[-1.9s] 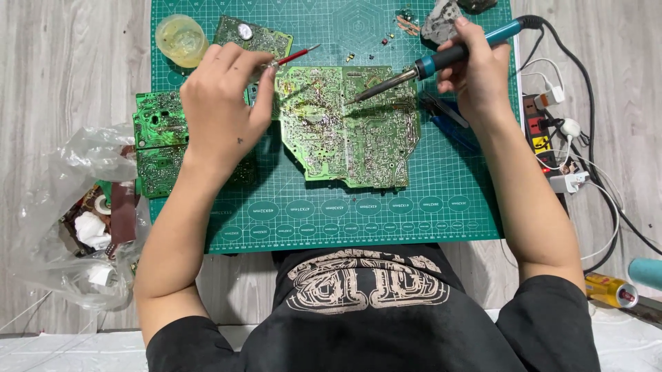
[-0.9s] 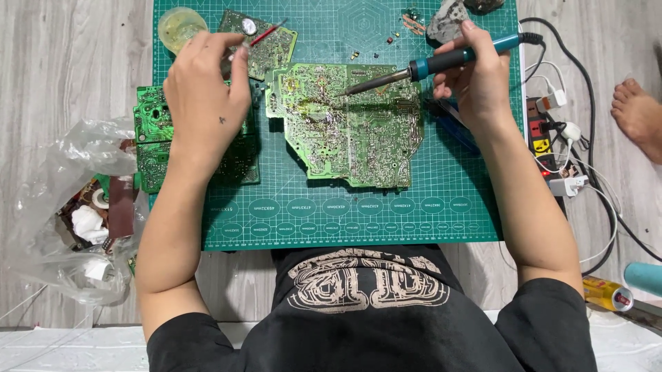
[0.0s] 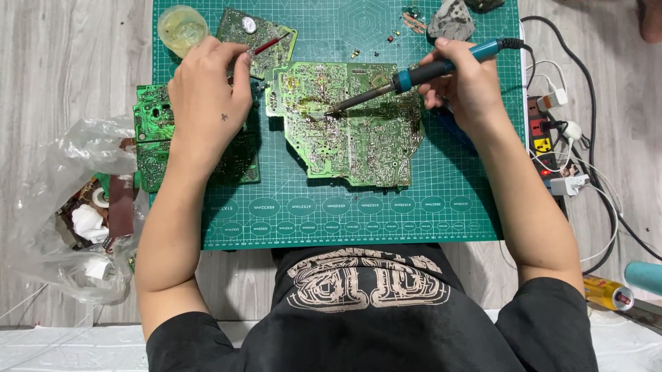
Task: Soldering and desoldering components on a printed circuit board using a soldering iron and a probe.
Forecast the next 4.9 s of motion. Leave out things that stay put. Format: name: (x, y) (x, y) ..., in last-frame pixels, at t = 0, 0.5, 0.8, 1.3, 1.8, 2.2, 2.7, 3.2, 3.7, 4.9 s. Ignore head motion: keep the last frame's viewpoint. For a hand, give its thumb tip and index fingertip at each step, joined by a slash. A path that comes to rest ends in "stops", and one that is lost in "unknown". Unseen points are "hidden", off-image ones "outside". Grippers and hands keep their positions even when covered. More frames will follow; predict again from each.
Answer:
red probe screwdriver with clear handle: (255, 51) (258, 53) (259, 54) (259, 54) (259, 57) (261, 57) (261, 59) (263, 61) (264, 61) (293, 60)
left hand: (243, 56)/(242, 55) (245, 59)/(246, 57) (247, 59)/(247, 57) (245, 60)/(246, 58) (247, 61)/(248, 58) (248, 62)/(248, 58) (249, 63)/(249, 59) (250, 63)/(248, 59) (251, 64)/(251, 59) (272, 66)/(280, 56)
right hand: (443, 43)/(427, 62) (440, 46)/(424, 64) (441, 44)/(426, 64) (459, 26)/(432, 59) (446, 34)/(428, 63) (447, 32)/(428, 60) (439, 52)/(427, 58) (438, 71)/(425, 56) (443, 93)/(431, 55) (449, 36)/(446, 53)

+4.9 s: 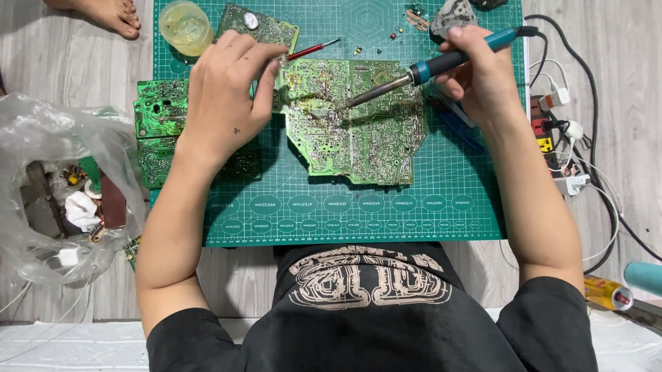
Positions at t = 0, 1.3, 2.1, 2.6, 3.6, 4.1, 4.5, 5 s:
red probe screwdriver with clear handle: (295, 55) (297, 94) stops
left hand: (274, 61)/(282, 51) (288, 85)/(283, 85) (290, 89)/(285, 89) (290, 87)/(285, 87) (292, 92)/(287, 94) (291, 90)/(286, 92) stops
right hand: (454, 31)/(451, 49) (463, 33)/(451, 55) (461, 39)/(445, 55) (460, 41)/(444, 53) (462, 54)/(439, 50) (464, 52)/(441, 48) stops

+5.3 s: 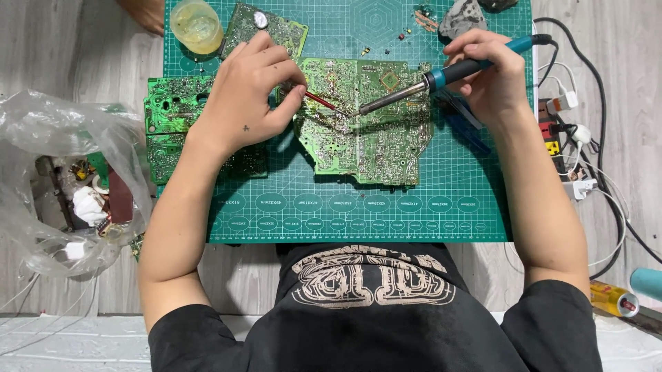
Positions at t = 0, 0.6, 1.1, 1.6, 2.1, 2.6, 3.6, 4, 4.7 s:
teal and black soldering iron: (449, 74) (449, 72) (452, 65) (453, 53) (392, 23) (332, 7) outside (479, 47) (437, 66)
red probe screwdriver with clear handle: (309, 95) (307, 92) (302, 85) (253, 46) (217, 32) (188, 25) (199, 29) (277, 58) (309, 82)
left hand: (300, 87)/(296, 86) (297, 84)/(293, 84) (293, 78)/(287, 75) (242, 42)/(232, 46) (204, 33)/(196, 37) (176, 26)/(164, 30) (187, 32)/(175, 36) (269, 55)/(264, 47) (305, 89)/(300, 74)
right hand: (472, 49)/(451, 49) (472, 48)/(450, 47) (484, 22)/(463, 45) (495, 12)/(465, 41) (416, 23)/(400, 7) (348, 5)/outside outside (521, 12)/(489, 27) (472, 39)/(445, 50)

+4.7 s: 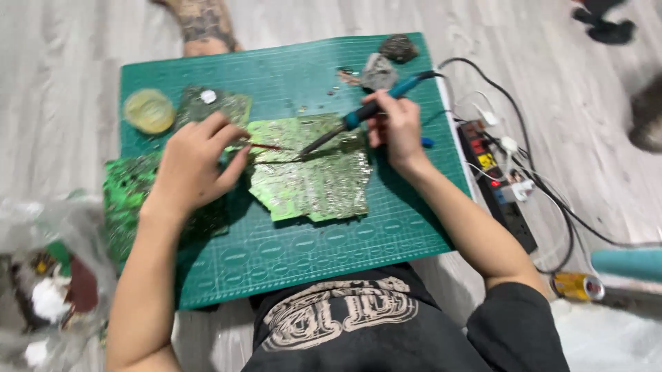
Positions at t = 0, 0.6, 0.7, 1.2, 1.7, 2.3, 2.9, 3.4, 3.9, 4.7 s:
teal and black soldering iron: (362, 115) (367, 113) (366, 111) (360, 113) (358, 113) (423, 74) (366, 115) (354, 119) stops
red probe screwdriver with clear handle: (251, 145) (252, 133) (251, 128) (237, 138) (238, 138) (244, 139) (218, 117) (214, 119) (215, 125) (212, 125)
left hand: (249, 150)/(243, 139) (245, 142)/(248, 122) (236, 140)/(244, 117) (224, 142)/(236, 116) (224, 138)/(233, 122) (232, 149)/(234, 133) (209, 130)/(217, 113) (205, 133)/(209, 117) (205, 135)/(206, 119) (202, 136)/(202, 121)
right hand: (383, 90)/(366, 101) (383, 93)/(364, 106) (383, 92)/(367, 103) (380, 91)/(364, 99) (378, 92)/(363, 101) (461, 64)/(438, 67) (384, 92)/(370, 100) (371, 100)/(360, 108) stops

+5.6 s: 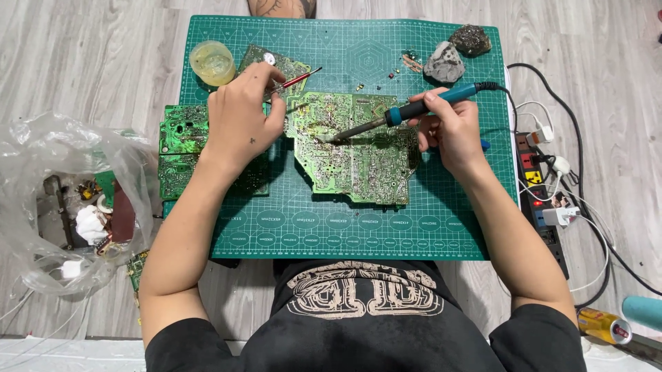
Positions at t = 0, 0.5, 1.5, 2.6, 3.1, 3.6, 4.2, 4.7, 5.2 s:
teal and black soldering iron: (408, 112) (406, 112) (401, 108) (511, 76) (501, 76) (485, 75) (512, 81) stops
red probe screwdriver with clear handle: (284, 85) (287, 86) (287, 83) (318, 105) (346, 165) (347, 181) (343, 182) (354, 183) (354, 183)
left hand: (273, 94)/(277, 79) (277, 94)/(281, 79) (276, 92)/(279, 74) (296, 117)/(314, 97) (326, 176)/(336, 161) (329, 189)/(336, 173) (332, 187)/(327, 174) (292, 214)/(310, 192) (253, 299)/(269, 285)
right hand: (428, 97)/(415, 102) (426, 98)/(412, 101) (422, 96)/(408, 99) (552, 66)/(516, 68) (540, 75)/(517, 72) (509, 86)/(488, 84) (542, 125)/(531, 142) outside/(634, 369) outside/(550, 359)

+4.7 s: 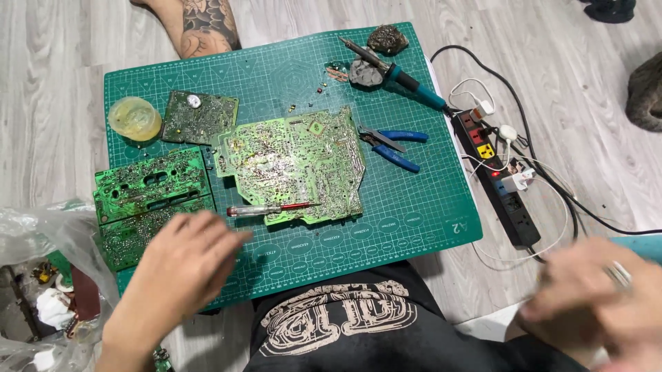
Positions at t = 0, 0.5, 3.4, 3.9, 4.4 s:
left hand: (235, 254)/(247, 229) (231, 344)/(246, 326) (230, 357)/(217, 339) (214, 166)/(199, 159) (389, 48)/(352, 40)
right hand: (571, 349)/(557, 323) (505, 353)/(507, 328) (459, 220)/(457, 224) (456, 226)/(457, 227) (452, 217)/(454, 222)

